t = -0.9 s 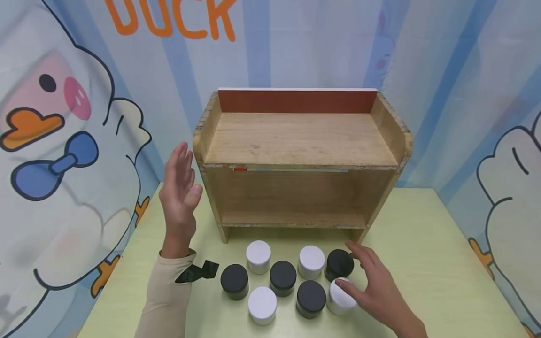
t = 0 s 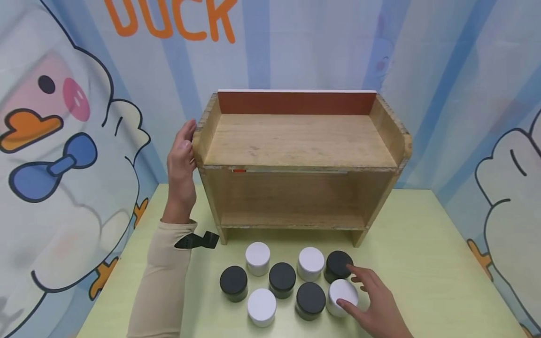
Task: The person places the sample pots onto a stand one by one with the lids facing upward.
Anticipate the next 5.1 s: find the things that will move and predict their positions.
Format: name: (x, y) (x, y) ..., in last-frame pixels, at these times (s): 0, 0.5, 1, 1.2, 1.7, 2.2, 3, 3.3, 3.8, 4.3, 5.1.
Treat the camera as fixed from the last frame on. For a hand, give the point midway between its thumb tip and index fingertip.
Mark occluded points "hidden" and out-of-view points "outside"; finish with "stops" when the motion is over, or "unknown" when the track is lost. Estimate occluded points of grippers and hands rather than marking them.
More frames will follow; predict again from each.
white sample pot: (342, 297) (342, 297) (343, 297) (343, 297) (343, 297) (344, 297) (346, 291) (345, 288) (347, 273) (340, 251) (313, 194)
left hand: (198, 133) (207, 130) (206, 125) stops
right hand: (336, 274) (334, 280) (333, 284) (333, 285) (334, 284) (334, 284) (336, 278) (337, 275) (339, 262) (334, 241) (310, 185)

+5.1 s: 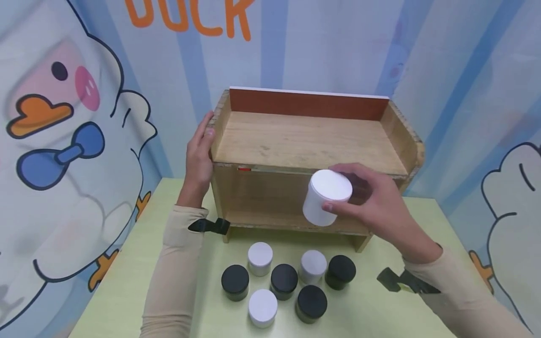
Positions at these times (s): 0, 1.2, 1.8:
white sample pot: (326, 197) (278, 113) (251, 106)
right hand: (321, 187) (275, 109) (252, 104)

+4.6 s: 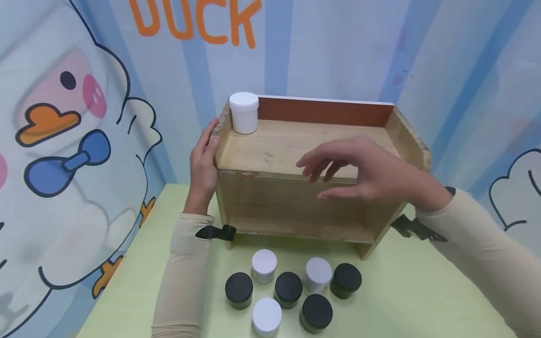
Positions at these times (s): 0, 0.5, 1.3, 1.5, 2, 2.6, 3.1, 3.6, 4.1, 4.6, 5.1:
right hand: (305, 182) (339, 229) (341, 255) (340, 263) (343, 266) (336, 265) stops

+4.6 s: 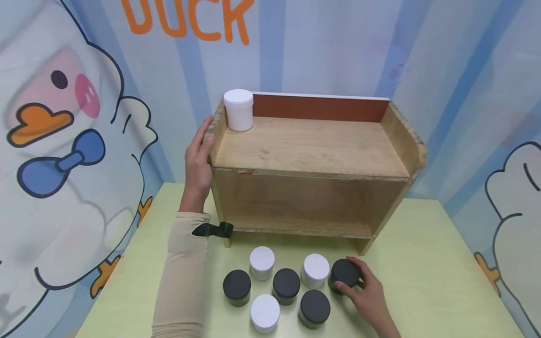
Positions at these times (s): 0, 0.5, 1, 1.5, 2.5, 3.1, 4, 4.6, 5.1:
black sample pot: (345, 276) (346, 275) (347, 274) (347, 271) (348, 263) (346, 262) (341, 257) (333, 254) (327, 247)
right hand: (335, 262) (336, 260) (338, 260) (337, 257) (339, 248) (337, 248) (333, 245) (326, 241) (320, 234)

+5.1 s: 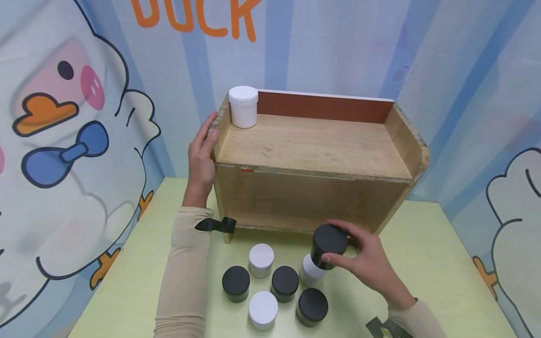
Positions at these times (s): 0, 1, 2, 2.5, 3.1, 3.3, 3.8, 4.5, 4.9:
black sample pot: (328, 246) (313, 236) (304, 227) (298, 218) (296, 200) (295, 194) (289, 188) (271, 168) (263, 153)
right hand: (321, 233) (305, 226) (296, 216) (291, 207) (289, 193) (288, 187) (281, 180) (264, 159) (257, 144)

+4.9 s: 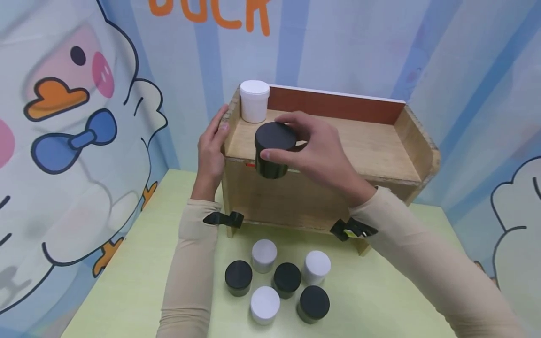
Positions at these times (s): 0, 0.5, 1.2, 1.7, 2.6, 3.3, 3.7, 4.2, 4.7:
black sample pot: (275, 149) (264, 129) (252, 118) (247, 119) stops
right hand: (269, 140) (259, 120) (249, 108) (246, 109) (263, 114) (301, 148) (303, 184) (299, 213) (299, 223)

